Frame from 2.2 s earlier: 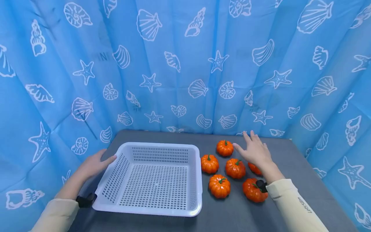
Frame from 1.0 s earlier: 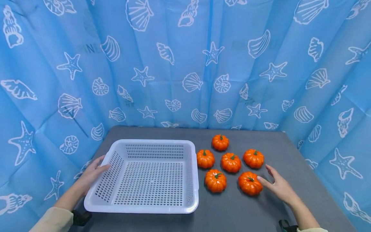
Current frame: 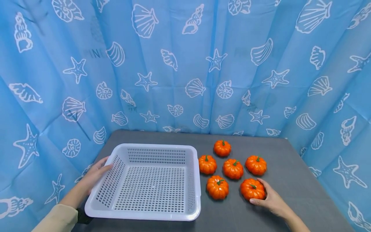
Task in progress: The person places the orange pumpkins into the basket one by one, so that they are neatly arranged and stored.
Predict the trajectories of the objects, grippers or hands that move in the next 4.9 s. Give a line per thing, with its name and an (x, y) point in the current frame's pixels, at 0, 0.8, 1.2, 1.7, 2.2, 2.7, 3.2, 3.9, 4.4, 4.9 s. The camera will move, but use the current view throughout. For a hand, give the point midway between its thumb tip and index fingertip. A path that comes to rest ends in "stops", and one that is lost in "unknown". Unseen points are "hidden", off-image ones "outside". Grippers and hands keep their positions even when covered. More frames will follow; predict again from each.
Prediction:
orange pumpkin: (253, 190) (249, 162) (217, 141) (183, 134) (149, 141) (133, 159) (129, 169) stops
right hand: (257, 188) (252, 159) (221, 138) (185, 133) (153, 140) (136, 159) (131, 171) (134, 171) (133, 166) (142, 141)

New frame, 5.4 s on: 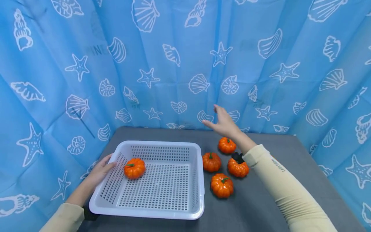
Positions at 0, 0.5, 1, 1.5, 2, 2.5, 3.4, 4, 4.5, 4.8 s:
orange pumpkin: (262, 163) (262, 163) (262, 163) (262, 163) (261, 161) (261, 159) (243, 134) (200, 125) (169, 129) (157, 140)
right hand: (212, 113) (269, 129) (278, 149) (272, 163) (267, 161) (265, 159) (246, 132) (202, 125) (170, 129) (160, 140)

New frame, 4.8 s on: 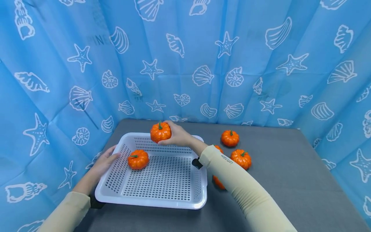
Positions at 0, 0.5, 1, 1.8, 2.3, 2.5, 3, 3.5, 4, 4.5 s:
orange pumpkin: (161, 133) (154, 149) (154, 156) (155, 159) stops
right hand: (163, 133) (156, 150) (157, 157) (159, 162) (161, 163) (162, 163) (165, 161) (165, 156) (167, 147) (178, 136)

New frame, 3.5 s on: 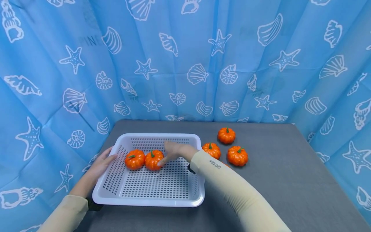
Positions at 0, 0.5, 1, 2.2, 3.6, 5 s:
right hand: (162, 156) (164, 147) (174, 135) (222, 128) (250, 149) (242, 155)

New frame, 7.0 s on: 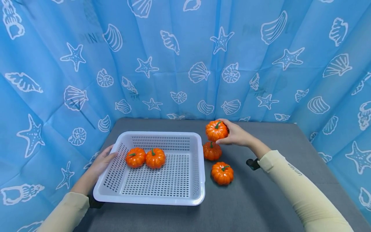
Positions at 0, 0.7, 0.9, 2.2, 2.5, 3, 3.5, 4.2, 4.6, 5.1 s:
orange pumpkin: (217, 131) (185, 140) (182, 144) (175, 157) (174, 158) (174, 159) stops
right hand: (219, 131) (188, 140) (185, 144) (179, 158) (179, 160) (178, 160) (178, 160) (181, 161) (180, 160) (180, 155)

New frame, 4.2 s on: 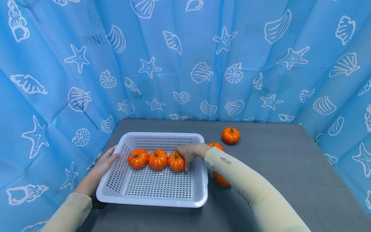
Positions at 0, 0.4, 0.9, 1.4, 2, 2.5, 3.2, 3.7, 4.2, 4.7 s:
right hand: (183, 162) (183, 161) (183, 156) (186, 141) (212, 120) (231, 120) (240, 129) (238, 133) (235, 135) (234, 135)

